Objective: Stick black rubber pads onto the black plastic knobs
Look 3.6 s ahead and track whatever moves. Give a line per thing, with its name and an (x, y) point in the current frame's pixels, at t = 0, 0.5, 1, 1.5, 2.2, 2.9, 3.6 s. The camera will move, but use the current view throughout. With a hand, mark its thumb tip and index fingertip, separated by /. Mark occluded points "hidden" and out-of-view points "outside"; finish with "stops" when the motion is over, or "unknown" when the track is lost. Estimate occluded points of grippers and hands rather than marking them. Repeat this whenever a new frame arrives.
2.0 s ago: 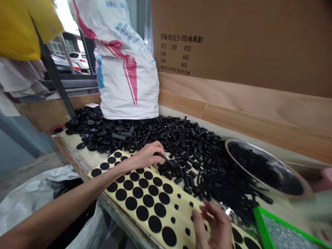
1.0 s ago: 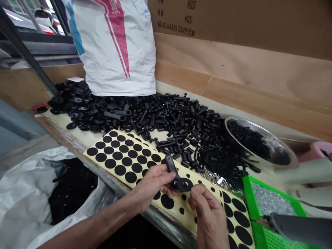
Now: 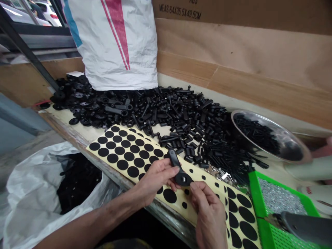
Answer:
left hand: (181, 167)/(186, 168) (182, 166)/(186, 169) (182, 166)/(186, 169) (181, 166)/(186, 168) (180, 179)/(181, 165) (88, 178)/(96, 167) (165, 213)/(171, 196)
right hand: (192, 183)/(191, 192) (191, 181)/(190, 190) (192, 180)/(191, 190) (190, 181)/(189, 190) (190, 179)/(201, 185) (178, 194)/(176, 189) (176, 204)/(175, 203)

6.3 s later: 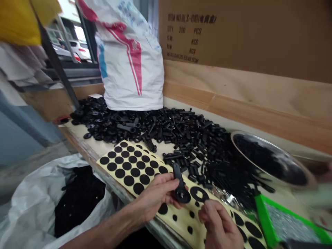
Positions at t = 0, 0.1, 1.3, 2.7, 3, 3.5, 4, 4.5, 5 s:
black plastic lever knob: (179, 184) (181, 186) (185, 184) (185, 184) (185, 184) (185, 183) (181, 185) (168, 188) hidden
round black rubber pad: hidden (197, 197) (193, 197) (191, 195) (191, 196) (191, 196) (189, 196) (174, 204) hidden
left hand: (180, 180)/(185, 187) (184, 183)/(189, 189) (187, 181)/(190, 186) (187, 180)/(192, 183) (187, 180)/(191, 182) (188, 184)/(191, 183) (188, 198)/(187, 184) (175, 195)/(177, 189) (117, 176)/(123, 170)

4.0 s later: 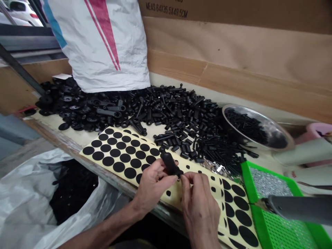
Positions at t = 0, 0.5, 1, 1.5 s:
black plastic lever knob: (171, 165) (157, 170) hidden hidden
round black rubber pad: (179, 174) (164, 183) hidden hidden
left hand: (178, 175)/(177, 163) (164, 175)/(167, 169) (99, 167)/(106, 158) (156, 165)/(164, 162)
right hand: (184, 177)/(184, 179) (173, 180)/(169, 179) (173, 162)/(170, 163) (168, 161)/(167, 164)

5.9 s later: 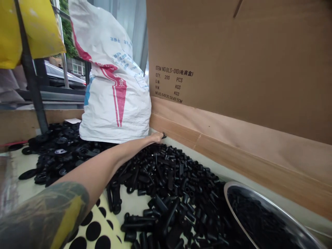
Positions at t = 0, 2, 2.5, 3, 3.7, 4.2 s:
black plastic lever knob: (163, 136) outside outside outside outside outside
left hand: (168, 143)/(167, 140) outside outside outside outside outside

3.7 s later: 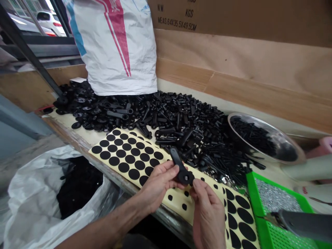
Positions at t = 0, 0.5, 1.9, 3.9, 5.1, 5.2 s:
left hand: (180, 165)/(188, 165) (181, 165)/(188, 165) (187, 170)/(190, 165) (74, 172)/(85, 161) (159, 171)/(162, 166) (160, 169)/(163, 169)
right hand: (195, 180)/(192, 182) (195, 179)/(193, 183) (198, 178)/(195, 184) (192, 190)/(188, 185) (170, 174)/(169, 178) (172, 173)/(171, 178)

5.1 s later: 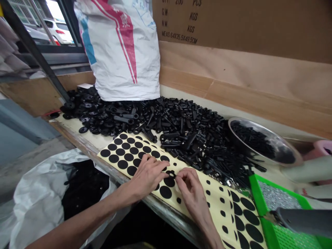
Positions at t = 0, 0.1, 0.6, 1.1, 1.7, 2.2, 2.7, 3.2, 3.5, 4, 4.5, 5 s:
black plastic lever knob: hidden hidden hidden (198, 161) (182, 164) (174, 164) (179, 166) (180, 165) (180, 164) (179, 164) stops
round black rubber pad: (172, 174) (175, 174) (195, 175) (242, 185) (211, 180) (188, 176) (184, 176) stops
left hand: (168, 173)/(170, 169) (169, 172)/(172, 172) (192, 174)/(191, 179) (197, 163)/(201, 158) (182, 166)/(181, 158) (175, 160)/(180, 165) (180, 162)/(185, 168) (181, 161)/(186, 166) (181, 161)/(186, 166) (181, 161)/(186, 166) (183, 164)/(185, 164) (184, 169)/(184, 167)
right hand: (179, 176)/(178, 180) (181, 175)/(180, 181) (204, 178)/(200, 182) (240, 191)/(243, 191) (194, 177)/(207, 166) (196, 177)/(196, 190) (192, 178)/(192, 190) (189, 179)/(190, 187) (192, 176)/(191, 186) (191, 176)/(190, 185) stops

